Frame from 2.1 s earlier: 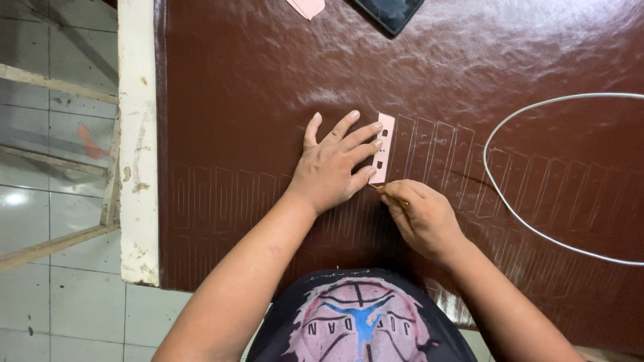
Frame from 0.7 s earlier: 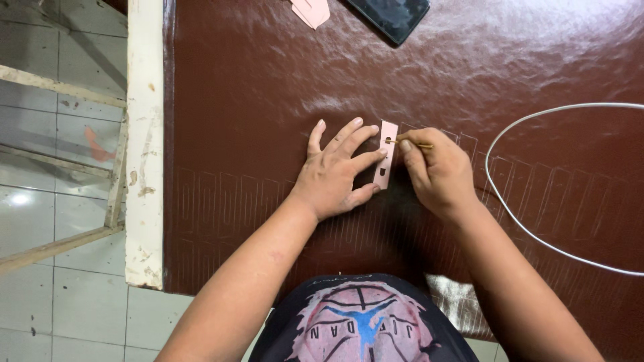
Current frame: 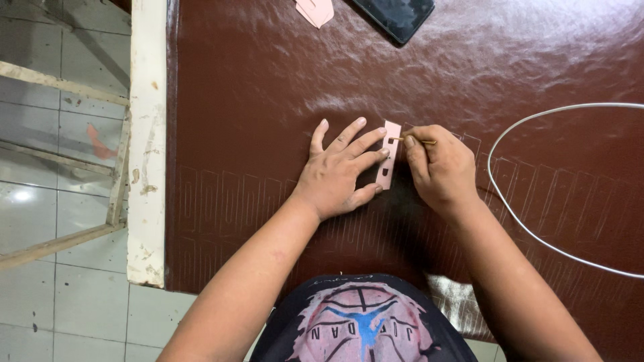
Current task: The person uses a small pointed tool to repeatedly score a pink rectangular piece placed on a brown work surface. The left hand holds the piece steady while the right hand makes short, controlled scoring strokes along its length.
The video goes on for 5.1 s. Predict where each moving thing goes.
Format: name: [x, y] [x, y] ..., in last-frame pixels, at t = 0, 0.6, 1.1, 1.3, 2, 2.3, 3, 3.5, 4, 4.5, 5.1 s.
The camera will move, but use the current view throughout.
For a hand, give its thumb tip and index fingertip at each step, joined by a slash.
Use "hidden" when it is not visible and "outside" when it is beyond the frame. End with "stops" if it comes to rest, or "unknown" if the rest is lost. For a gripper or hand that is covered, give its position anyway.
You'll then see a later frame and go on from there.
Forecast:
pink rectangular template with two holes: [388, 156] [388, 155] [389, 155] [388, 155] [389, 155] [389, 156] [384, 155] [365, 149] [368, 150] stops
thin brass pointed scoring tool: [415, 141] [413, 144] [410, 174] [407, 180] [413, 168] [415, 163] [451, 167] [454, 172] [453, 173] [453, 174] [429, 139]
left hand: [380, 190]/[385, 154] [380, 189]/[385, 153] [382, 189]/[384, 155] [381, 189]/[384, 154] [382, 188]/[384, 155] [380, 189]/[384, 155] [376, 189]/[381, 154] [358, 180]/[361, 147] [359, 181]/[362, 152] stops
right hand: [408, 138]/[410, 135] [406, 145]/[407, 140] [404, 173]/[404, 170] [399, 182]/[399, 178] [407, 170]/[407, 164] [410, 164]/[408, 159] [455, 154]/[437, 160] [459, 157]/[444, 163] [456, 161]/[444, 168] [455, 162]/[443, 169] [429, 139]/[422, 135]

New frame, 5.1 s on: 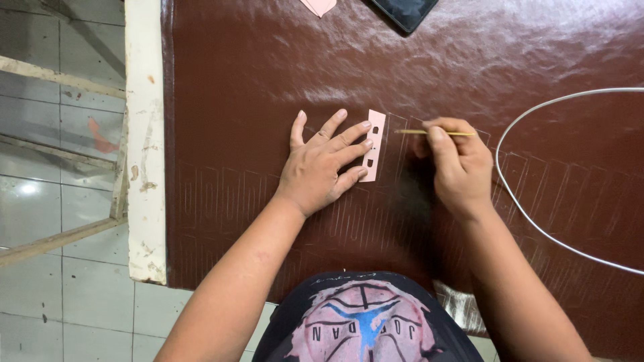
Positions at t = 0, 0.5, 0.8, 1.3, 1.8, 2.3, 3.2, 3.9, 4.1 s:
thin brass pointed scoring tool: [435, 133] [409, 113] [399, 114] [403, 124] [398, 190] [390, 193] [395, 172] [402, 132] [394, 132]
right hand: [435, 133]/[428, 129] [408, 115]/[403, 107] [393, 115]/[392, 108] [396, 128]/[398, 122] [392, 194]/[388, 185] [382, 196]/[383, 189] [385, 176]/[386, 170] [394, 134]/[396, 128] [385, 132]/[388, 127]

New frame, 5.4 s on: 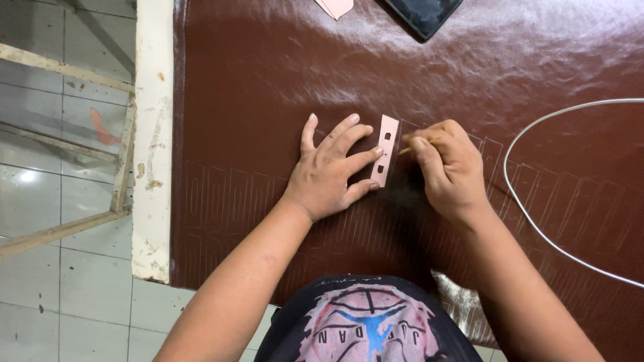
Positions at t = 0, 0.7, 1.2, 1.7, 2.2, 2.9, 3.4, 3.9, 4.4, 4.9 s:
pink rectangular template with two holes: [384, 152] [385, 152] [386, 151] [385, 152] [385, 151] [385, 150] [371, 136] [375, 134] [377, 136] [362, 146]
thin brass pointed scoring tool: [415, 148] [408, 121] [410, 143] [408, 171] [412, 169] [401, 166] [426, 254] [427, 263] [433, 253] [437, 249]
left hand: [377, 188]/[381, 155] [376, 186]/[377, 157] [378, 187]/[381, 155] [378, 186]/[380, 156] [379, 186]/[381, 155] [376, 185]/[379, 153] [363, 165]/[366, 135] [372, 186]/[384, 123] [348, 197]/[361, 180] [356, 167]/[371, 132]
right hand: [418, 141]/[409, 139] [399, 122]/[401, 118] [403, 142]/[406, 136] [401, 170]/[403, 168] [403, 168]/[403, 163] [395, 166]/[396, 162] [422, 250]/[428, 235] [419, 251]/[431, 235] [428, 243]/[435, 234] [437, 236]/[444, 234]

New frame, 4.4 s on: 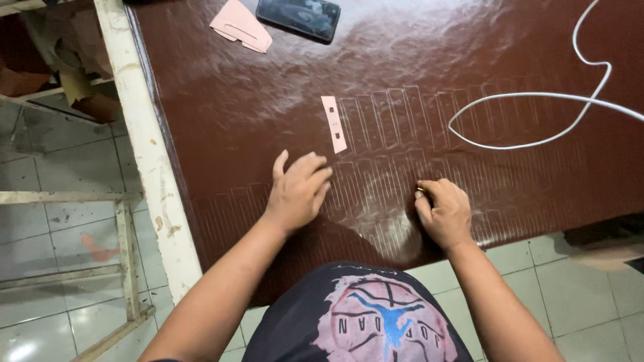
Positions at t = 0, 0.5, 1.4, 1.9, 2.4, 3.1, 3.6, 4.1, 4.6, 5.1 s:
pink rectangular template with two holes: [334, 124] [327, 137] [328, 137] stops
thin brass pointed scoring tool: [421, 191] [423, 189] [427, 189] [427, 183] [360, 116] [335, 106] [342, 119] [359, 165] [349, 174] [357, 164]
left hand: [335, 180]/[338, 162] [331, 155]/[329, 124] [330, 158]/[326, 129] [331, 160]/[327, 131] [333, 160]/[328, 131] stops
right hand: [413, 186]/[414, 176] [418, 180]/[422, 176] [422, 181]/[425, 179] [424, 180]/[426, 172] [358, 115]/[353, 107] [325, 103]/[325, 100] [337, 121]/[338, 114] [356, 168]/[356, 162] [347, 180]/[344, 171] [351, 166]/[350, 160]

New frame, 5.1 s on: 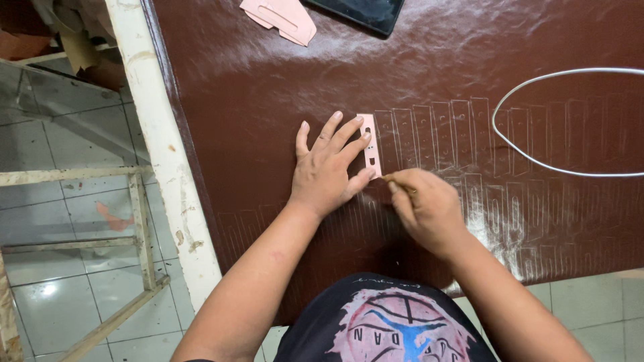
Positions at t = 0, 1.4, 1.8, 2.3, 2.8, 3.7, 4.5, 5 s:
pink rectangular template with two holes: [370, 146] [370, 147] [372, 147] [372, 147] [372, 147] [372, 147] [371, 147] [346, 148]
thin brass pointed scoring tool: [399, 183] [375, 118] [394, 122] [390, 135] [399, 148] [401, 163] [399, 156] [430, 184]
left hand: [372, 174]/[367, 138] [373, 185]/[368, 144] [376, 185]/[369, 146] [375, 185]/[368, 146] [375, 185]/[367, 146] [377, 184]/[368, 145] [375, 184]/[368, 144] [351, 174]/[345, 145]
right hand: [391, 184]/[391, 177] [369, 118]/[370, 111] [388, 121]/[389, 118] [383, 137]/[384, 131] [396, 149]/[393, 145] [394, 165]/[391, 161] [395, 157]/[393, 153] [428, 181]/[427, 169]

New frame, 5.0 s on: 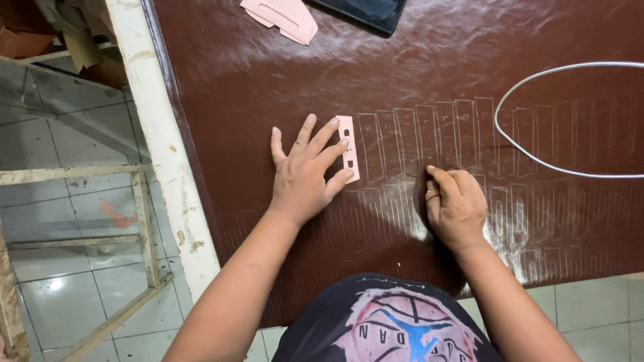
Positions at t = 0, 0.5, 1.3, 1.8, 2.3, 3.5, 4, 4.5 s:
thin brass pointed scoring tool: [433, 184] [433, 184] [433, 183] [433, 184] hidden [373, 120] [384, 182] [388, 188]
right hand: [431, 181]/[430, 169] [430, 180]/[431, 169] [431, 181]/[431, 170] [432, 180]/[432, 171] [433, 172]/[429, 160] [366, 125]/[369, 118] [380, 188]/[379, 180] [384, 193]/[382, 185]

